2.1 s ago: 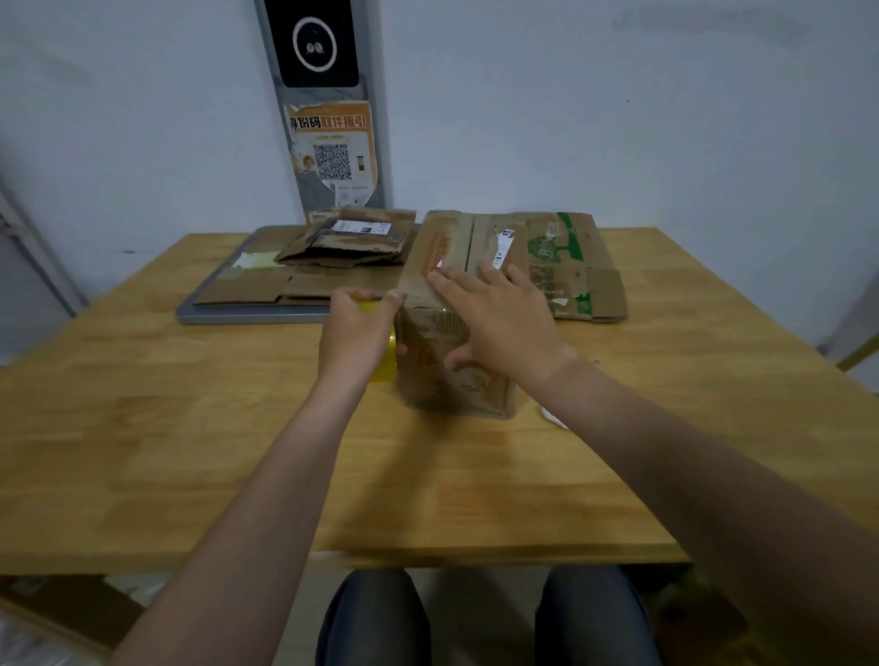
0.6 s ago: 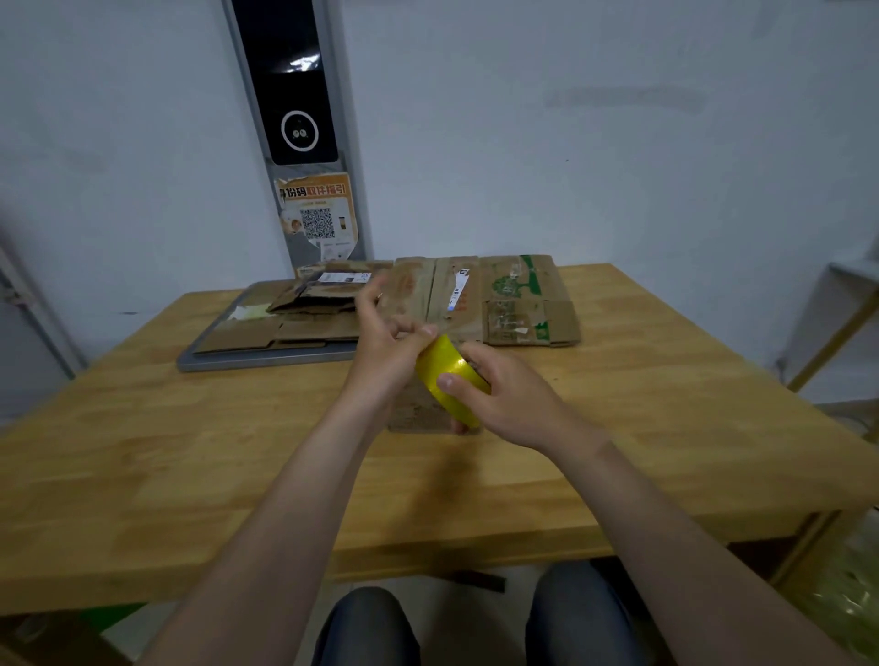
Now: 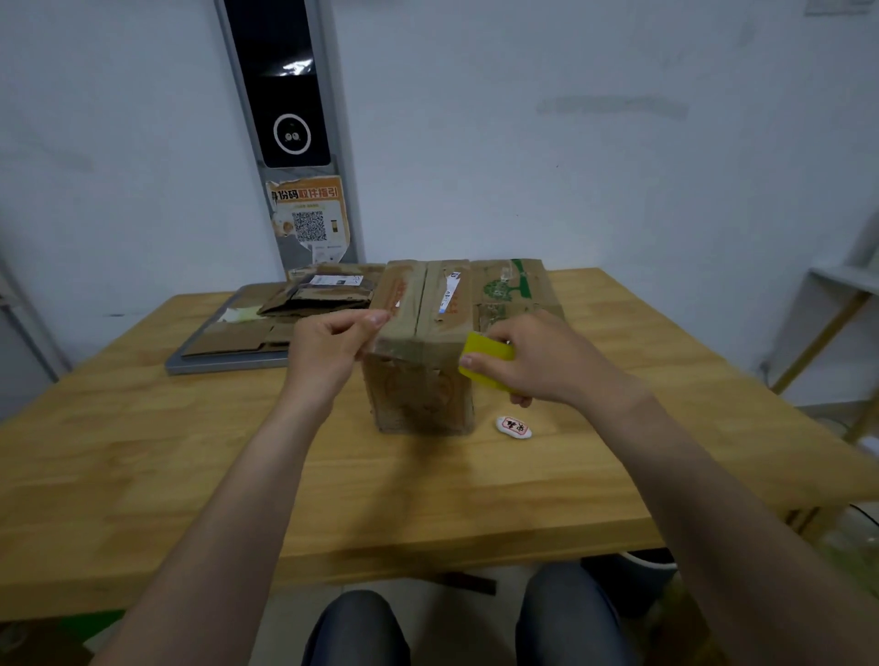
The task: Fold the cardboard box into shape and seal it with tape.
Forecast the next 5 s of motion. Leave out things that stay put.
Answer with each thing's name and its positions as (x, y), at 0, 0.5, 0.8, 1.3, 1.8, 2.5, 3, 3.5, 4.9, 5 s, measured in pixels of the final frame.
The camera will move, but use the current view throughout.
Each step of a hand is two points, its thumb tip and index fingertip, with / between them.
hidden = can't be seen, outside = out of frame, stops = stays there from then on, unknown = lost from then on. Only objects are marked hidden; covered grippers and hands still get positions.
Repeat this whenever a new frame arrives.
brown cardboard box: (422, 343) (422, 343) (422, 343) (422, 343) (422, 343) (418, 340) (417, 346) (415, 342) (400, 340) (398, 339)
yellow tape roll: (490, 361) (512, 335) (500, 341) (489, 340) (495, 345) (494, 348) (488, 350) (489, 350) (473, 356) (474, 357)
left hand: (379, 309)/(385, 305) (345, 320)/(346, 319) (353, 321)/(363, 319) (356, 323)/(351, 316) (344, 336)/(350, 335) (462, 351)/(467, 319) (371, 329)/(365, 305) (430, 329)/(429, 318) (452, 341)/(446, 318) (450, 341)/(445, 318)
right hand: (464, 353)/(498, 373) (491, 309)/(514, 330) (484, 314)/(507, 340) (479, 313)/(505, 341) (477, 318)/(516, 341) (479, 319)/(506, 345) (472, 325)/(509, 349) (472, 324)/(505, 348) (455, 323)/(472, 355) (454, 340)/(472, 359)

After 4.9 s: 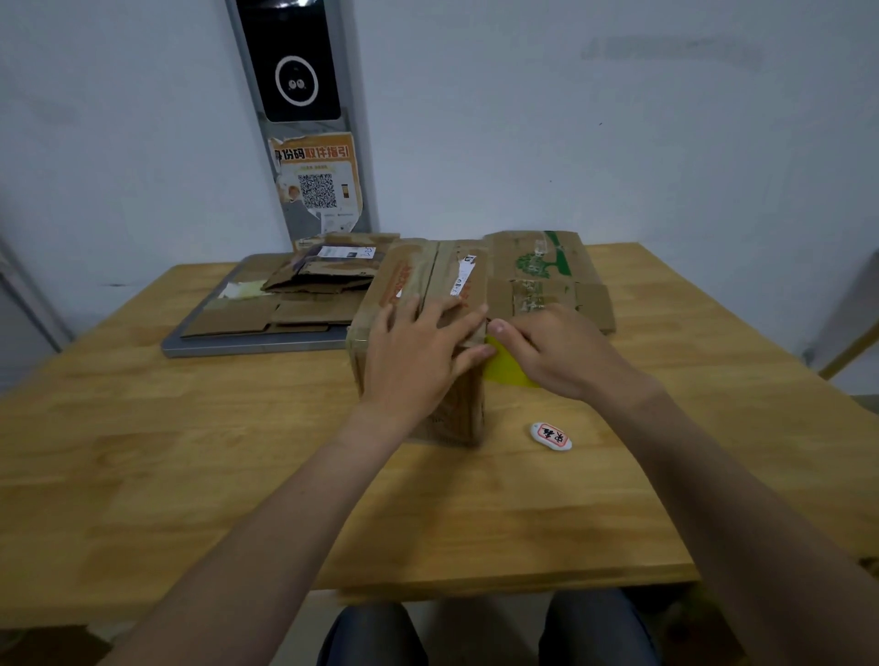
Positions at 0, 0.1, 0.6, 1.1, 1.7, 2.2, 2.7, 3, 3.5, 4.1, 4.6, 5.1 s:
brown cardboard box: (423, 339) (420, 338) (424, 340) (420, 339) (387, 327) (376, 341) (404, 348) stops
yellow tape roll: (512, 361) (515, 364) (545, 362) (511, 358) (464, 399) (431, 399) (426, 360) (419, 353) (368, 386) (383, 392) stops
small white oval cutter: (551, 437) (551, 437) (551, 437) (551, 437) (551, 437) (551, 437) (551, 437) (551, 437) (551, 437) (544, 433) (527, 365) (528, 304)
left hand: (487, 343)/(477, 310) (485, 343)/(476, 311) (486, 341)/(476, 306) (459, 330)/(464, 298) (367, 290)/(316, 266) (429, 231)/(425, 214) (468, 298)/(428, 293) (452, 303)/(426, 297) (407, 322)/(405, 350) (415, 321)/(422, 349) (413, 322)/(421, 352) (407, 319)/(416, 347)
right hand: (491, 321)/(510, 359) (490, 342)/(511, 366) (518, 345)/(548, 364) (483, 347)/(510, 341) (435, 356)/(405, 297) (436, 316)/(425, 273) (444, 297)/(460, 282) (436, 291)/(463, 283) (427, 308)/(461, 274) (546, 442)/(564, 447) (524, 374)/(521, 376) (530, 299)/(516, 295)

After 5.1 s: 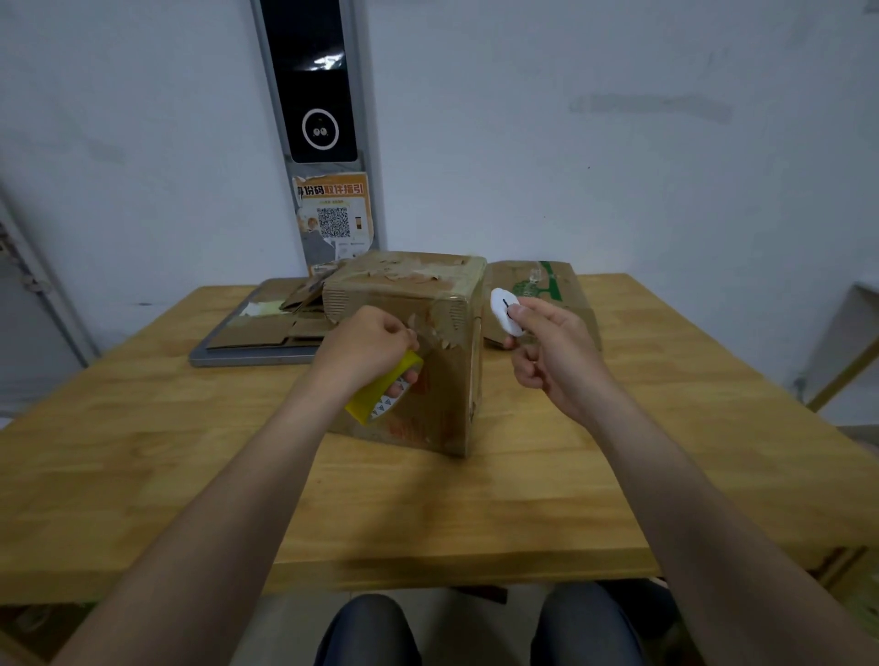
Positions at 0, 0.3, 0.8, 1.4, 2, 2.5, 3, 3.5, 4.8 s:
brown cardboard box: (409, 352) (409, 352) (409, 352) (409, 352) (409, 351) (403, 349) (400, 345) (382, 351) (440, 367)
yellow tape roll: (383, 386) (383, 386) (381, 386) (376, 407) (372, 369) (375, 351) (366, 355) (304, 385) (365, 336)
small white oval cutter: (507, 312) (476, 287) (430, 325) (503, 435) (514, 456) stops
left hand: (410, 326)/(417, 349) (411, 323)/(418, 347) (407, 326)/(406, 360) (400, 349)/(406, 373) (371, 328)/(368, 321) (391, 320)/(361, 304) (420, 329)/(369, 308) (360, 355)/(307, 348) (404, 324)/(370, 302)
right hand: (510, 309)/(498, 305) (480, 286)/(465, 275) (415, 319)/(430, 322) (502, 437)/(491, 439) (447, 280)/(433, 275) (416, 321)/(428, 283) (465, 256)/(471, 252) (431, 385)/(425, 379) (451, 336)/(450, 331)

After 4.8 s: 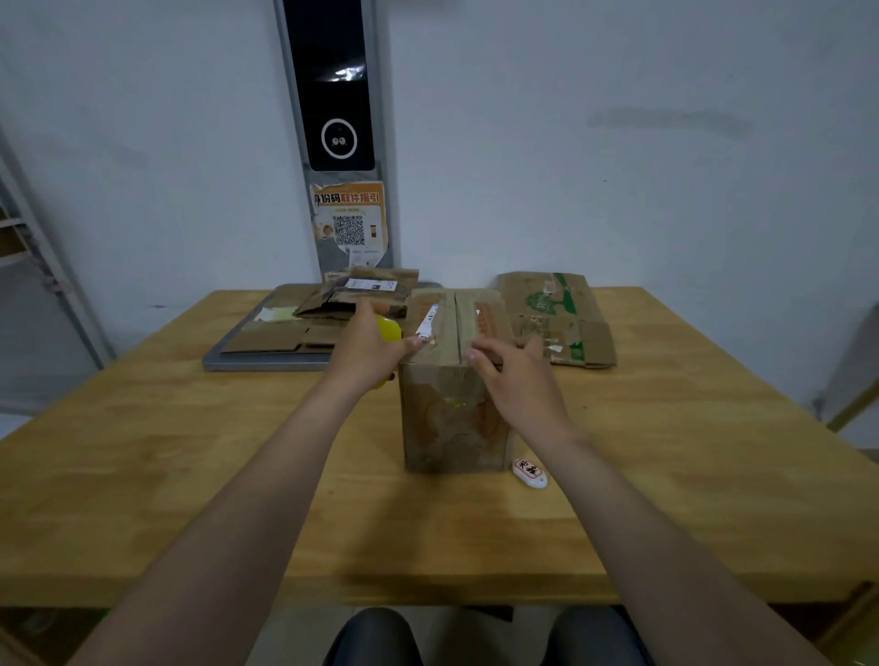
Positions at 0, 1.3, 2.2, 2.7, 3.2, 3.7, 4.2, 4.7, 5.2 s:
brown cardboard box: (456, 379) (456, 377) (456, 377) (456, 377) (456, 377) (456, 377) (451, 372) (450, 375) (431, 374)
yellow tape roll: (382, 346) (530, 394) (577, 359) (554, 354) (545, 366) (543, 365) (538, 367) (534, 371) (509, 369)
left hand: (421, 335)/(388, 312) (456, 334)/(464, 333) (400, 325)/(410, 324) (387, 339)/(395, 341) (378, 356)/(404, 373) (409, 325)/(431, 295) (506, 375)/(502, 338) (411, 344)/(398, 324) (466, 350)/(425, 293)
right hand: (469, 349)/(468, 343) (489, 393)/(516, 395) (560, 315)/(603, 353) (539, 314)/(572, 347) (528, 321)/(559, 351) (527, 323)/(556, 354) (516, 318)/(542, 339) (517, 325)/(543, 354) (491, 325)/(518, 355)

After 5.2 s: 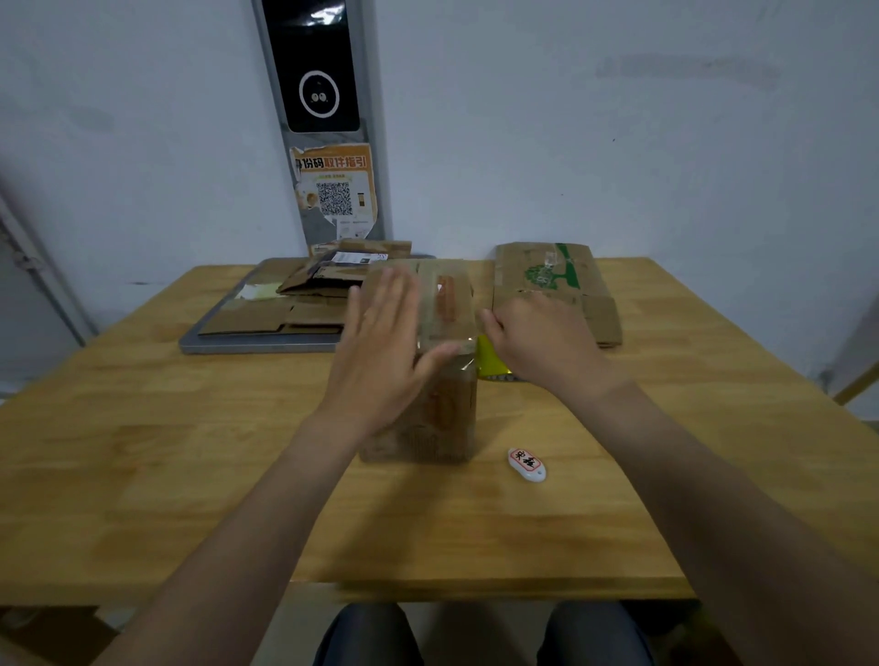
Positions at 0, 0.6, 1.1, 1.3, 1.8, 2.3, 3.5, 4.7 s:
brown cardboard box: (419, 360) (400, 360) (399, 362) (390, 366) (376, 369) (366, 368) (421, 301) (404, 324)
yellow tape roll: (504, 356) (481, 353) (477, 357) (460, 370) (454, 403) (430, 414) (475, 412) (409, 350)
left hand: (455, 337)/(408, 270) (415, 367)/(392, 284) (333, 316)/(329, 304) (309, 323)/(299, 318) (388, 356)/(393, 331) (319, 374)/(277, 339) (407, 249)/(396, 228) (449, 355)/(420, 323)
right hand: (484, 307)/(514, 340) (459, 307)/(494, 337) (458, 336)/(490, 360) (451, 366)/(459, 375) (410, 386)/(446, 401) (376, 385)/(367, 295) (484, 273)/(488, 242) (447, 295)/(434, 269)

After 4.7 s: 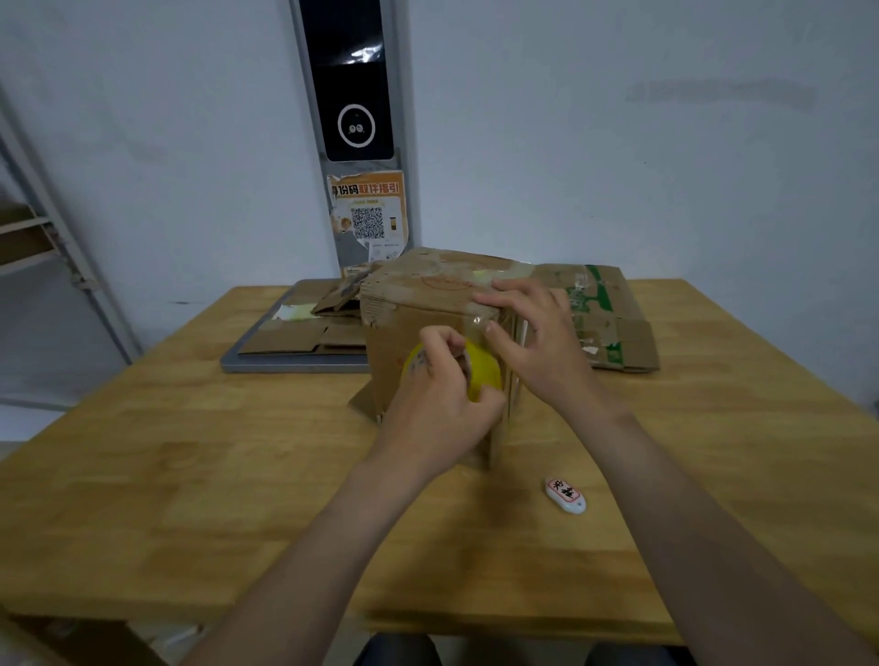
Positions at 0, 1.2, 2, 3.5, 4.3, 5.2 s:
yellow tape roll: (452, 378) (380, 377) (386, 392) (384, 391) (374, 386) (376, 391)
small white oval cutter: (564, 494) (564, 494) (564, 494) (525, 416) (467, 366) (544, 478)
left hand: (491, 383)/(463, 351) (424, 336)/(420, 353) (429, 344)/(428, 364) (411, 334)/(423, 358) (408, 326)/(410, 356) (398, 323)/(402, 347)
right hand: (487, 322)/(474, 297) (449, 316)/(482, 304) (449, 323)/(479, 303) (518, 407)/(509, 414) (458, 359)/(469, 366) (478, 281)/(470, 268)

